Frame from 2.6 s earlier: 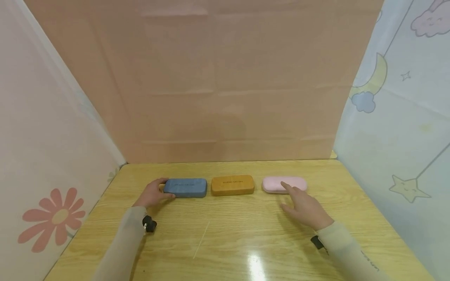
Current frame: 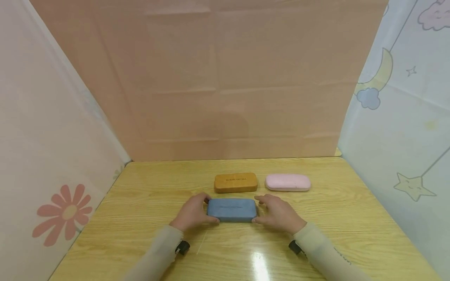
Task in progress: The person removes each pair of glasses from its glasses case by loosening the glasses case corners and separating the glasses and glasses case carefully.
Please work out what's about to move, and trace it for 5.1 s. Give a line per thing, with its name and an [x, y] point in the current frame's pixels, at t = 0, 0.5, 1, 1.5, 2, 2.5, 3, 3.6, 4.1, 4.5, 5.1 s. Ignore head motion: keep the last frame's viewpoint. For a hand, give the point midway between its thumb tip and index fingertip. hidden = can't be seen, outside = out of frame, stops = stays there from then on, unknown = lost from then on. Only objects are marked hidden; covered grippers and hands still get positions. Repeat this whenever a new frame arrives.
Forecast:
blue glasses case: [232, 210] [241, 212] [242, 213] [243, 213] [243, 212] [243, 213] [242, 212] [242, 210] [242, 205] stops
left hand: [218, 214] [227, 217] [228, 215] [229, 211] [228, 212] [228, 212] [227, 211] [227, 211] [230, 212] stops
right hand: [258, 212] [259, 215] [260, 216] [260, 215] [261, 213] [260, 211] [261, 205] [262, 202] [265, 196] [249, 212] [247, 211]

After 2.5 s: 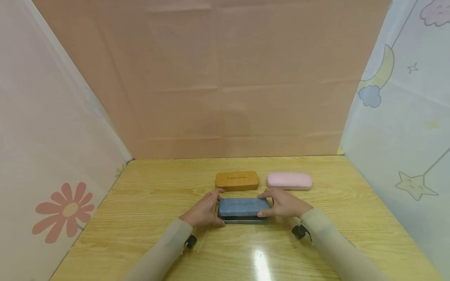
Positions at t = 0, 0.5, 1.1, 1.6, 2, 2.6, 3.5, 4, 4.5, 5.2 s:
blue glasses case: [243, 211] [243, 211] [243, 208] [243, 203] stops
right hand: [261, 209] [262, 203] [262, 201] [265, 194] [249, 210] [247, 209] [251, 207] [250, 205] [251, 203] [251, 210]

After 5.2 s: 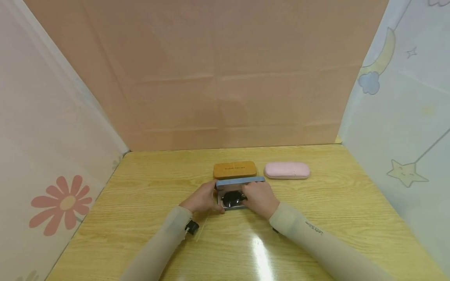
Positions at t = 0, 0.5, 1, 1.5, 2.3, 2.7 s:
blue glasses case: [240, 193] [240, 193] [238, 193] [232, 192] [227, 192] [226, 192]
thin-framed aviator sunglasses: [243, 197] [243, 197] [245, 198] [257, 195] [278, 196] [281, 198]
left hand: [231, 200] [231, 200] [229, 200] [221, 199] [214, 202] [213, 202]
right hand: [248, 201] [249, 202] [252, 200] [261, 194] [286, 200] [289, 200]

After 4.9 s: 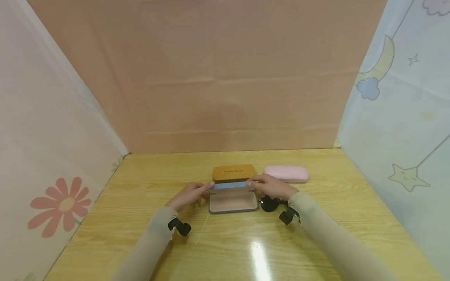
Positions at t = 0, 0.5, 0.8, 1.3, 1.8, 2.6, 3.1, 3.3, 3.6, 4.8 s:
blue glasses case: [233, 197] [233, 198] [234, 199] [233, 200] [232, 199] [231, 200] [228, 200] [222, 200] [207, 198] [179, 180]
left hand: [215, 190] [217, 194] [217, 195] [217, 197] [216, 199] [220, 202] [217, 204] [210, 204] [195, 200] [166, 183]
right hand: [250, 185] [250, 187] [251, 188] [250, 194] [250, 198] [250, 203] [250, 203] [255, 200] [260, 198] [269, 196]

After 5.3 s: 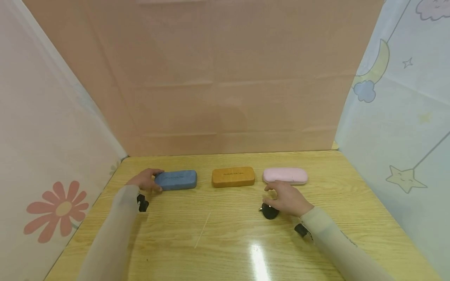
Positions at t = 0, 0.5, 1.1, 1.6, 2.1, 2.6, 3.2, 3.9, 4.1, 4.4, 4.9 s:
orange glasses case: [233, 176] [233, 176] [233, 177] [233, 177] [233, 179] [232, 188] [231, 202] [230, 207] stops
left hand: [163, 182] [166, 180] [195, 196] [201, 205] [203, 205] [207, 199] [215, 204] [217, 210] stops
right hand: [269, 197] [266, 191] [253, 180] [248, 179] [249, 182] [250, 190] [250, 205] [248, 211] stops

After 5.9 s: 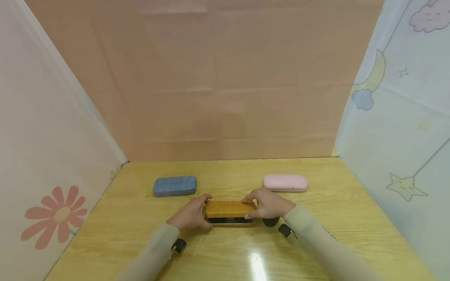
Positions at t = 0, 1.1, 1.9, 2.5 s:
thick-framed black sunglasses: [231, 221] [231, 221] [231, 221] [231, 211]
right hand: [246, 213] [247, 202] [246, 210] [238, 215]

